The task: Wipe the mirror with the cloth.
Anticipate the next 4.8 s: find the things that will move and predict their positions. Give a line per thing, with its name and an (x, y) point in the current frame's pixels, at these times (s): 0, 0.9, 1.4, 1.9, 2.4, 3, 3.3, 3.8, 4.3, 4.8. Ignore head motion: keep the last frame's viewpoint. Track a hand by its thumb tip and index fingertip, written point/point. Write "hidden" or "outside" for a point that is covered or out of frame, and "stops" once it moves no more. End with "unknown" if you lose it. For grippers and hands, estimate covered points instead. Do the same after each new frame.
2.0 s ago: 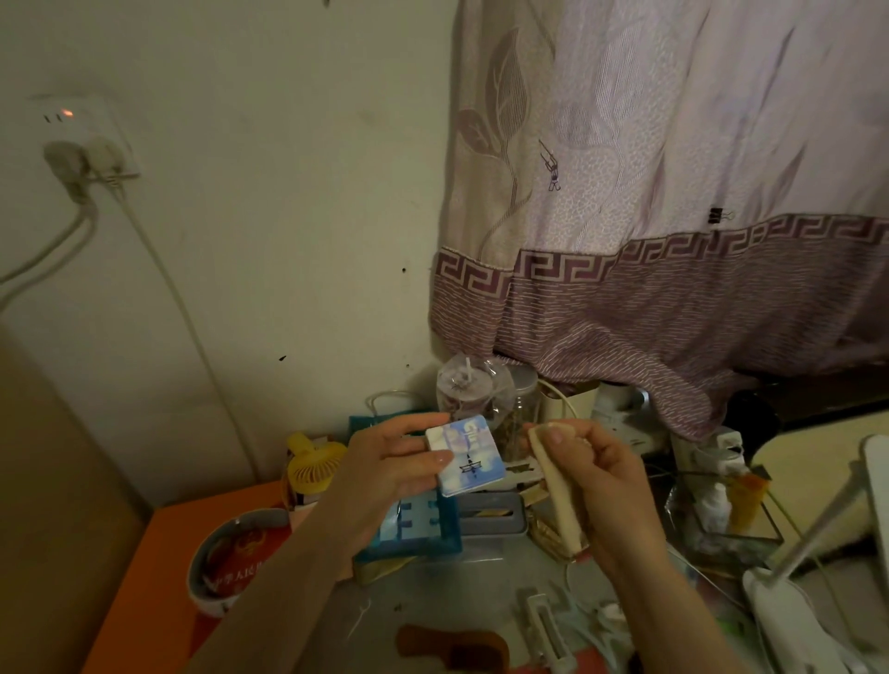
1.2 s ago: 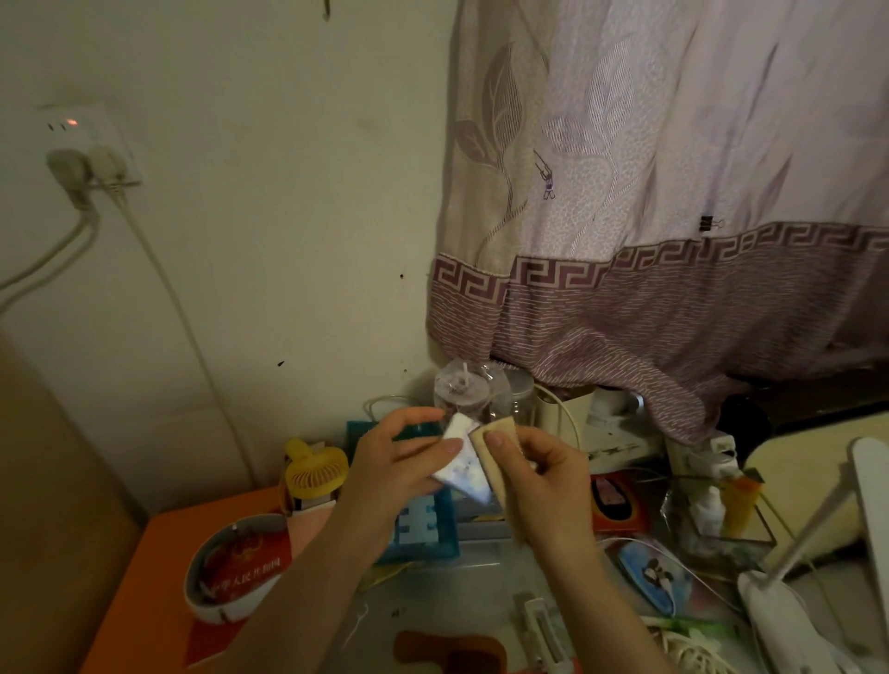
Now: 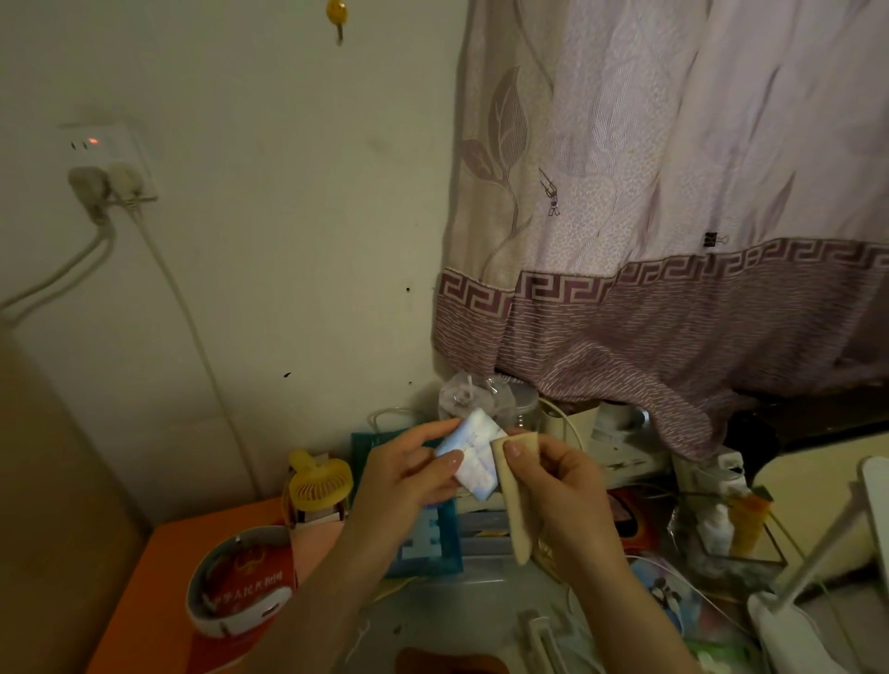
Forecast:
small square blue patterned mirror: (475, 453) (472, 376) (476, 367) (462, 384) (457, 418) (408, 602) outside outside outside outside
folded cream cloth: (517, 493) (510, 407) (528, 380) (519, 414) (496, 457) (447, 629) outside outside outside outside
left hand: (460, 449)/(465, 418) (463, 386)/(465, 356) (457, 367)/(469, 334) (445, 356)/(462, 343) (450, 406)/(439, 381) (399, 608)/(387, 577) outside/(374, 669) outside outside outside
right hand: (508, 445)/(496, 442) (505, 357)/(489, 360) (518, 327)/(493, 345) (502, 363)/(481, 372) (487, 407)/(471, 410) (431, 583)/(423, 591) (419, 666)/(411, 672) outside outside outside

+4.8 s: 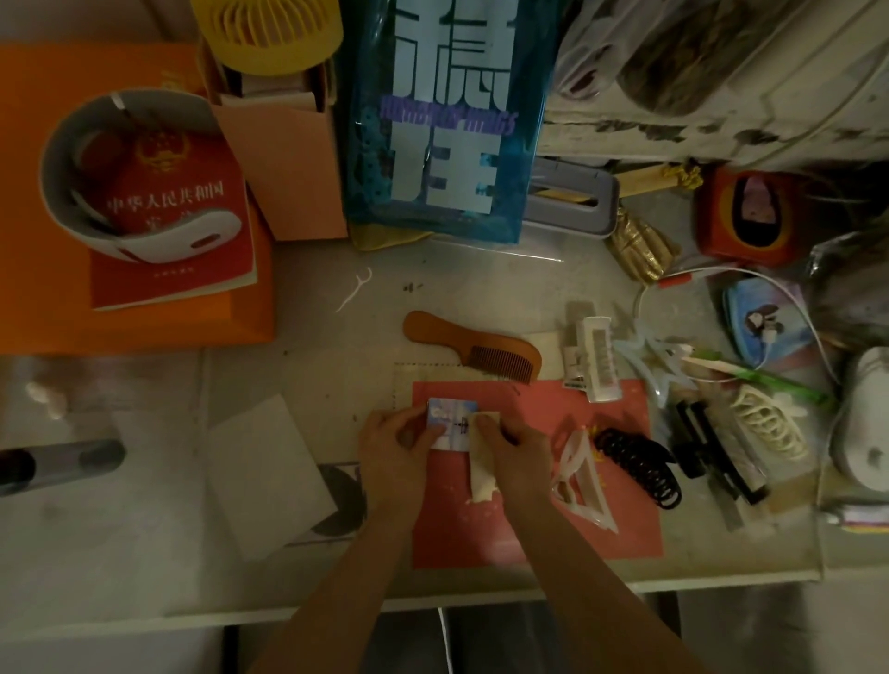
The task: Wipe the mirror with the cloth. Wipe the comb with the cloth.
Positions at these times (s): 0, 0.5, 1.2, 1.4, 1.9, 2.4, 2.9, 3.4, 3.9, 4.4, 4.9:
folded cream cloth: (482, 457) (485, 459) (503, 460) (504, 463) (520, 460) (666, 384) hidden hidden hidden hidden hidden
brown wooden comb: (472, 346) (472, 346) (481, 347) (480, 344) (490, 333) (715, 189) hidden hidden hidden hidden hidden
left hand: (438, 422)/(426, 405) (434, 405)/(417, 383) (445, 347)/(448, 313) (448, 351)/(447, 322) (446, 337)/(444, 316) (526, 263)/(522, 216) unknown
right hand: (480, 415)/(479, 436) (484, 416)/(482, 437) (504, 425)/(513, 450) (507, 424)/(507, 448) (519, 420)/(527, 453) (704, 317)/(648, 325) unknown

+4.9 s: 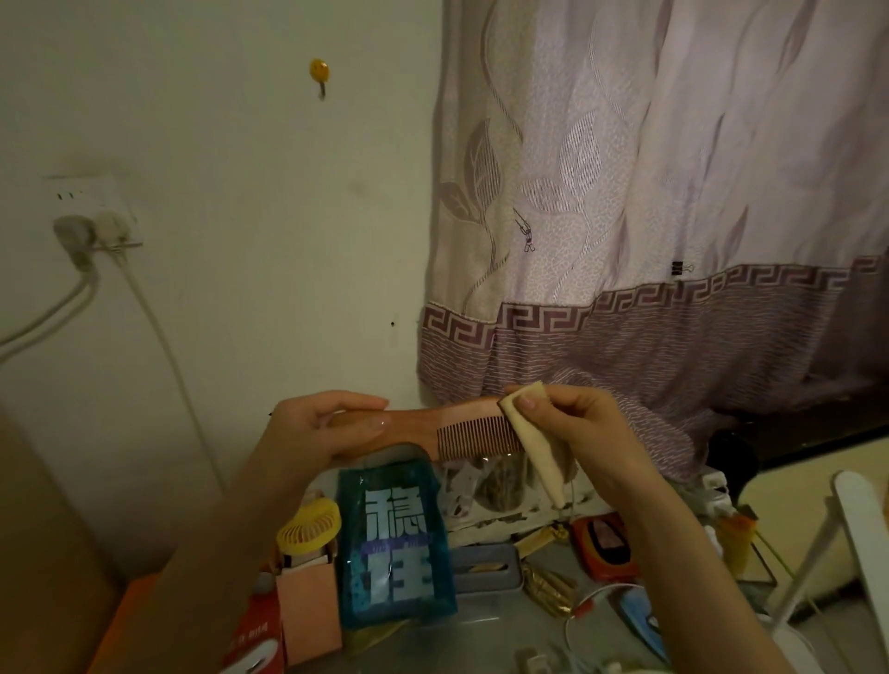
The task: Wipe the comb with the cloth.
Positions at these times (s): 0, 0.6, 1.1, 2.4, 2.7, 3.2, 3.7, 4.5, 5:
folded cream cloth: (539, 441) (509, 478) (490, 466) (478, 457) (488, 462) (508, 452) (523, 451) (508, 457) (532, 448)
brown wooden comb: (433, 429) (455, 449) (462, 417) (457, 436) (465, 444) (467, 463) (471, 462) (479, 463) (472, 468)
left hand: (384, 422)/(390, 404) (436, 406)/(440, 386) (437, 370)/(433, 373) (452, 467)/(454, 451) (451, 464)/(457, 451) (450, 487)/(458, 465) (448, 473)/(454, 452) (458, 469)/(469, 449) (445, 478)/(459, 462)
right hand: (524, 401)/(506, 400) (471, 444)/(459, 443) (474, 417)/(460, 416) (479, 404)/(470, 427) (483, 418)/(477, 429) (502, 405)/(507, 419) (519, 410)/(517, 430) (500, 415)/(508, 414) (531, 403)/(527, 418)

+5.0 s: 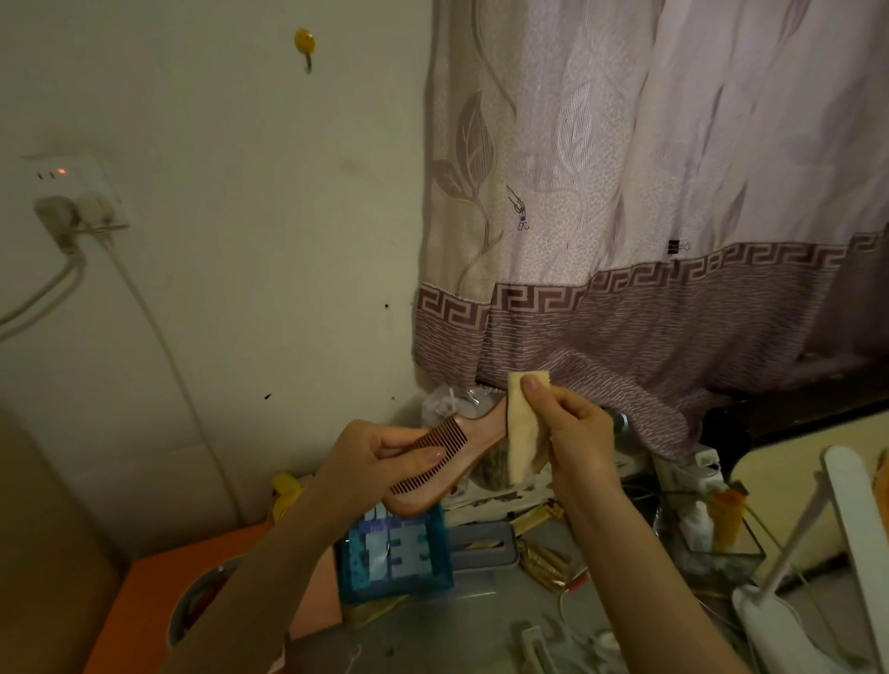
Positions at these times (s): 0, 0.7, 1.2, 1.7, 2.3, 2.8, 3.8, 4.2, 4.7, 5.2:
folded cream cloth: (524, 425) (464, 475) (503, 438) (511, 448) (512, 454) (529, 463) (520, 459) (514, 457) (487, 463) (503, 450)
brown wooden comb: (464, 445) (458, 436) (454, 445) (462, 444) (448, 441) (445, 443) (440, 431) (437, 438) (450, 442) (443, 445)
left hand: (437, 455)/(450, 439) (437, 446)/(448, 429) (428, 453)/(440, 429) (431, 451)/(441, 425) (416, 449)/(424, 424) (405, 445)/(407, 412) (383, 434)/(404, 423) (375, 424)/(391, 422) (396, 421)/(410, 424) (399, 432)/(411, 433)
right hand: (524, 381)/(519, 396) (452, 431)/(458, 424) (495, 394)/(504, 399) (505, 409)/(503, 419) (499, 419)/(500, 408) (513, 417)/(509, 418) (514, 416)/(508, 430) (510, 418)/(505, 440) (476, 428)/(501, 414) (503, 408)/(504, 413)

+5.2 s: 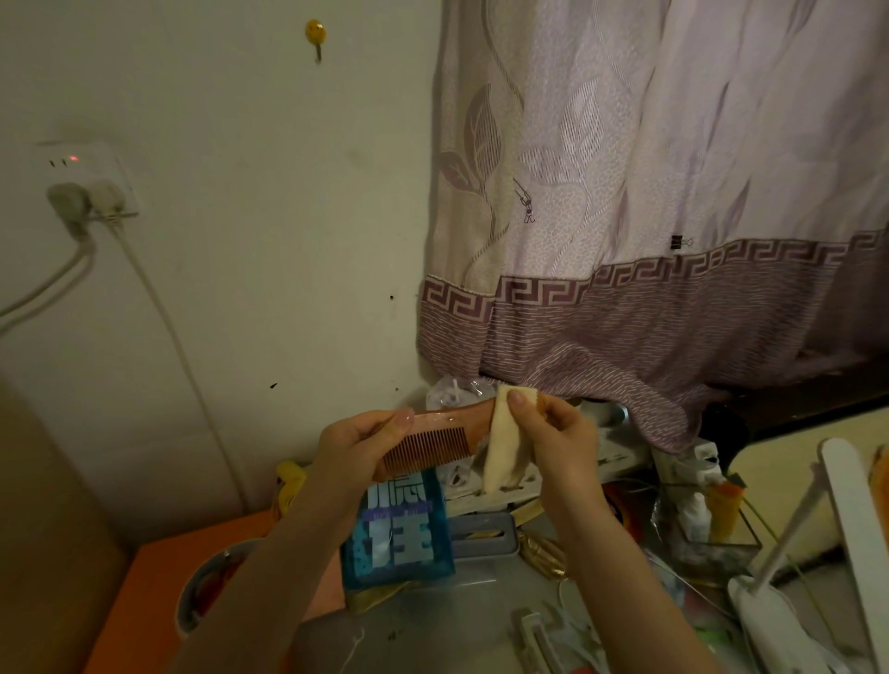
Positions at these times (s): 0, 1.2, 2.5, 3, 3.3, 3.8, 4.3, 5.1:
folded cream cloth: (508, 436) (489, 478) (490, 455) (505, 487) (506, 475) (522, 454) (496, 459) (526, 473)
brown wooden comb: (450, 431) (466, 523) (477, 513) (481, 484) (479, 463) (453, 434) (472, 428) (447, 464)
left hand: (408, 417)/(419, 419) (469, 412)/(476, 403) (453, 414)/(460, 415) (440, 402)/(447, 397) (431, 404)/(436, 402) (394, 409)/(396, 411) (409, 429)/(407, 432) (388, 465)/(388, 463)
right hand: (509, 396)/(510, 401) (464, 446)/(459, 441) (469, 415)/(466, 428) (468, 462)/(468, 467) (471, 459)/(476, 454) (512, 435)/(521, 427) (491, 432)/(514, 418) (522, 442)/(524, 462)

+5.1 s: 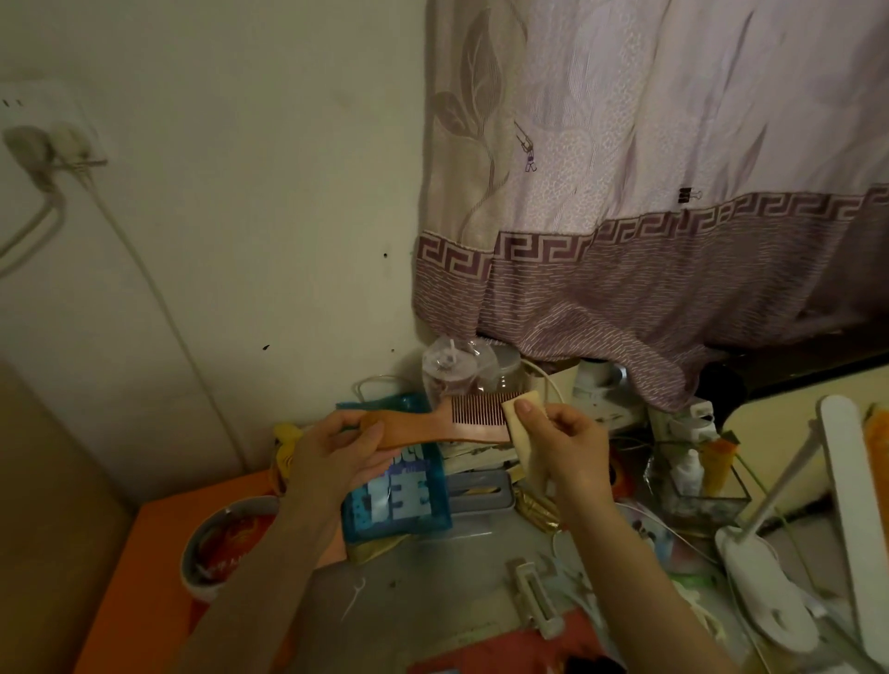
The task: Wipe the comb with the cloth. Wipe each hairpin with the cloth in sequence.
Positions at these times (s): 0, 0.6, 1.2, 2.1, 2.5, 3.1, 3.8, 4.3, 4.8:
folded cream cloth: (524, 431) (491, 560) (473, 633) (475, 634) (525, 624) (609, 652) outside outside (606, 552)
brown wooden comb: (443, 422) (422, 562) (416, 630) (418, 633) stops
white triangular hair claw clip: hidden outside outside outside outside outside outside outside (573, 519)
left hand: (383, 424)/(383, 423) (373, 576)/(368, 569) (378, 642)/(373, 639) (385, 643)/(364, 627) (433, 647)/(418, 622) outside outside (551, 657)/outside (565, 519)/(559, 509)
right hand: (520, 400)/(522, 420) (484, 534)/(487, 545) (464, 605)/(463, 613) (468, 608)/(470, 607) (517, 601)/(516, 599) (591, 623)/(594, 623) (607, 673)/(612, 666) (596, 634)/(596, 633) (591, 521)/(595, 515)

